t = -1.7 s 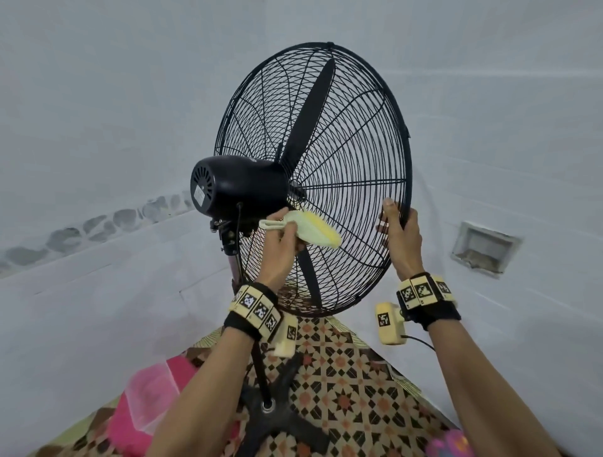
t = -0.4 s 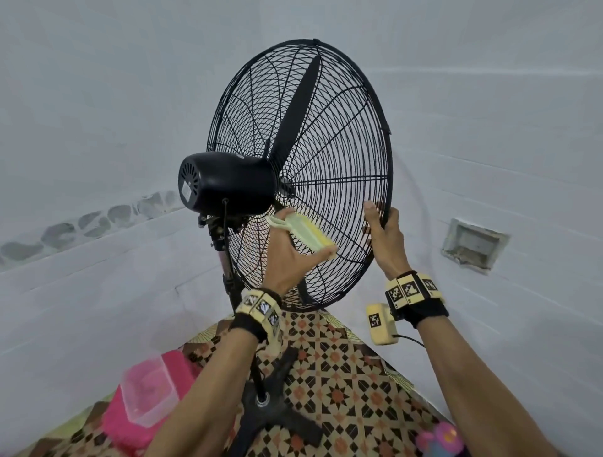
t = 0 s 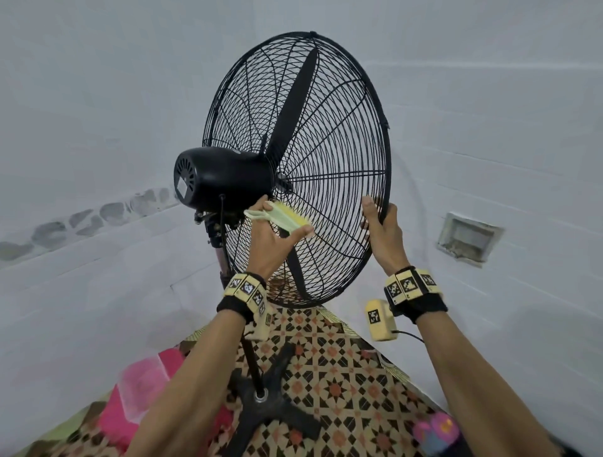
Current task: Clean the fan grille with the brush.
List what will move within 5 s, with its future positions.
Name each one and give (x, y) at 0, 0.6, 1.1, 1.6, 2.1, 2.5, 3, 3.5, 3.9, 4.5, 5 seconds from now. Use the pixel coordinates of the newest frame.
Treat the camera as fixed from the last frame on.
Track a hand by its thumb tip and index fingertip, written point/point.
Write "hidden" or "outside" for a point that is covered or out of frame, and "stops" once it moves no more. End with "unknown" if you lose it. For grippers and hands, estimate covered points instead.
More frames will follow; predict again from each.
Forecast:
pale green brush with yellow bristles: (285, 219) (300, 231) (296, 222) (302, 232) (293, 232) (312, 244) (329, 255) (326, 262) (324, 263) (322, 255) (314, 229)
black pedestal fan: (283, 178) (278, 178) (278, 178) (278, 179) (283, 180) (288, 181) (297, 182) (307, 183) (308, 183) (304, 182) (276, 178)
left hand: (311, 227)/(279, 206) (317, 248)/(293, 216) (317, 236)/(286, 211) (319, 247)/(292, 217) (315, 242)/(286, 218) (334, 260)/(314, 228) (359, 272)/(331, 244) (356, 270)/(321, 256) (357, 269)/(323, 260) (350, 261)/(306, 248) (306, 239)/(303, 230)
right hand: (368, 199)/(372, 205) (365, 197)/(368, 206) (366, 198)/(370, 206) (367, 201)/(371, 207) (366, 202)/(373, 209) (365, 203)/(374, 207) (366, 205)/(374, 206) (371, 206)/(373, 209) (369, 206)/(373, 209) (374, 202)/(380, 205) (333, 235)/(331, 227)

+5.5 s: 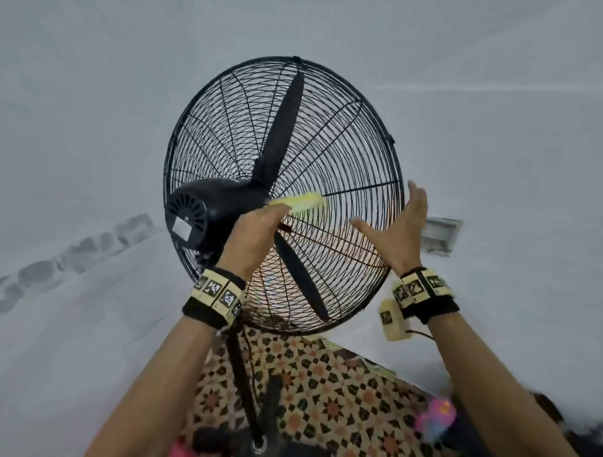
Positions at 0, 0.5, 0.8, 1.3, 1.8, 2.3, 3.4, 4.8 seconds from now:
pale green brush with yellow bristles: (297, 203) (298, 209) (296, 201) (306, 240) (310, 227) (306, 240) (329, 224) (341, 213)
left hand: (274, 223)/(288, 206) (270, 223)/(298, 209) (267, 217)/(294, 200) (281, 240)/(306, 232) (280, 228)/(305, 216) (286, 247)/(301, 237) (307, 235)/(324, 227) (319, 221)/(335, 207)
right hand: (352, 218)/(402, 184) (357, 221)/(396, 198) (355, 221)/(393, 198) (358, 222)/(397, 199) (357, 224)/(398, 201) (354, 224)/(395, 203) (382, 211)/(397, 206) (397, 217)/(395, 215)

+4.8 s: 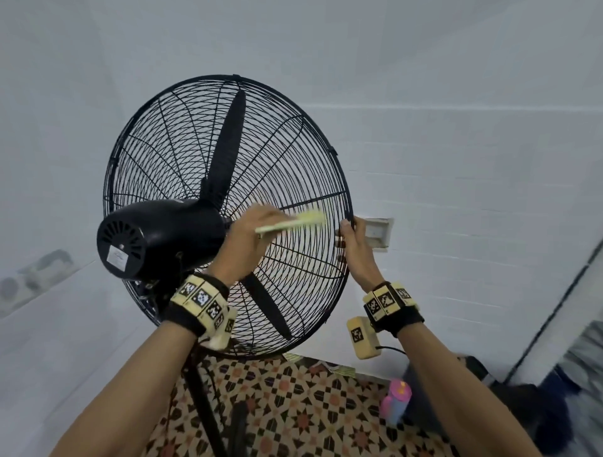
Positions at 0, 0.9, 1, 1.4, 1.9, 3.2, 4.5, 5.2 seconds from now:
pale green brush with yellow bristles: (298, 221) (309, 208) (322, 264) (333, 272) (357, 230) (360, 214) (292, 245) (260, 213)
black pedestal fan: (224, 220) (230, 218) (239, 218) (254, 217) (274, 215) (294, 208) (279, 212) (266, 207)
left hand: (278, 231)/(292, 217) (293, 222)/(305, 207) (302, 265)/(318, 257) (319, 269)/(326, 263) (340, 237)/(352, 224) (353, 221)/(354, 212) (317, 247)/(266, 236) (279, 209)/(240, 210)
right hand: (346, 220)/(343, 218) (353, 221)/(345, 216) (357, 223)/(349, 218) (362, 220)/(350, 214) (356, 228)/(349, 222) (352, 231)/(346, 224) (345, 186)/(343, 181) (330, 184)/(337, 174)

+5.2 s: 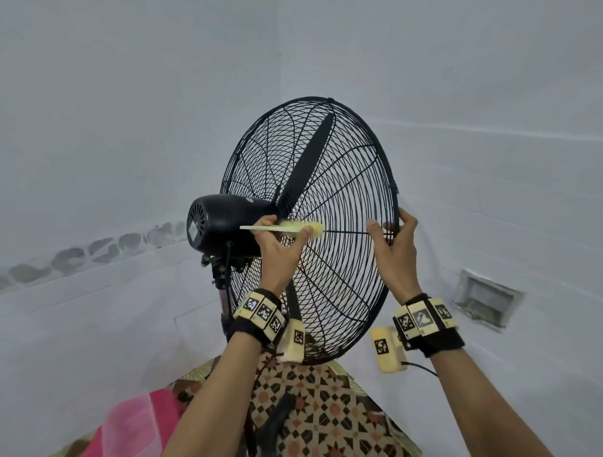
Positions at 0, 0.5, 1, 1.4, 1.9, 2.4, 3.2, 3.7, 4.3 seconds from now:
pale green brush with yellow bristles: (292, 228) (294, 229) (347, 231) (325, 234) (310, 233) (347, 231) (413, 243) (347, 238) (326, 242)
black pedestal fan: (294, 224) (298, 224) (300, 225) (302, 226) (308, 229) (316, 228) (326, 235) (327, 229) (305, 229)
left hand: (309, 229)/(278, 219) (312, 227)/(281, 223) (362, 236)/(326, 221) (339, 237)/(304, 226) (332, 232)/(296, 225) (370, 234)/(327, 218) (429, 249)/(389, 230) (381, 232)/(331, 230) (333, 246)/(319, 235)
right hand: (372, 220)/(392, 210) (372, 222)/(392, 211) (386, 222)/(395, 212) (392, 228)/(395, 216) (395, 228)/(397, 216) (398, 227)/(395, 217) (387, 241)/(393, 220) (399, 237)/(395, 219) (350, 249)/(346, 233)

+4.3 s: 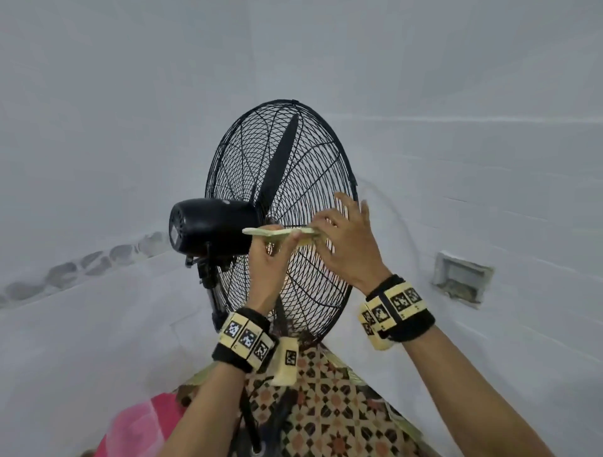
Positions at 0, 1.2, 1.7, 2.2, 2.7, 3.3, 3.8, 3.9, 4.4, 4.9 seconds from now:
pale green brush with yellow bristles: (290, 233) (265, 218) (262, 190) (275, 222) (263, 183) (284, 220) (279, 218) (280, 217) (279, 181) (282, 171)
black pedestal fan: (269, 222) (241, 229) (241, 225) (245, 226) (242, 225) (247, 227) (242, 225) stops
left hand: (295, 235)/(284, 227) (244, 217)/(256, 204) (243, 201)/(252, 186) (257, 223)/(269, 209) (248, 192)/(255, 175) (264, 220)/(279, 204) (267, 230)/(270, 212) (268, 223)/(273, 211) (265, 193)/(269, 188) (271, 185)/(273, 182)
right hand: (313, 237)/(310, 223) (306, 200)/(351, 167) (301, 199)/(347, 165) (306, 201)/(352, 167) (303, 201)/(348, 167) (316, 189)/(351, 169) (312, 189)/(347, 169) (311, 188)/(345, 167) (334, 178)/(348, 169) (333, 178)/(346, 169)

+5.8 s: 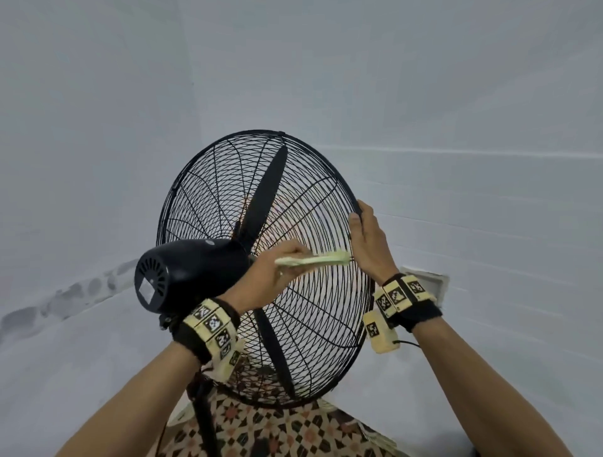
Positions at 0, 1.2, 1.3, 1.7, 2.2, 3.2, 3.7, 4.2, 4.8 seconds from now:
pale green brush with yellow bristles: (321, 259) (334, 255) (298, 192) (309, 178) (325, 176) (351, 229) (323, 223) (288, 213) (294, 121)
black pedestal fan: (253, 267) (263, 269) (264, 268) (274, 266) (287, 263) (291, 268) (273, 265) (240, 259) (141, 229)
left hand: (299, 264)/(307, 258) (313, 257)/(322, 247) (289, 205)/(294, 197) (298, 187)/(300, 181) (318, 179)/(311, 176) (343, 221)/(340, 222) (316, 187)/(319, 179) (275, 132)/(275, 130) (166, 84)/(142, 76)
right hand: (352, 212)/(352, 202) (365, 222)/(357, 207) (360, 221)/(351, 206) (361, 223)/(351, 207) (364, 242)/(355, 213) (372, 251)/(356, 218) (338, 225)/(340, 224) (297, 215)/(309, 213) (310, 135)/(313, 135)

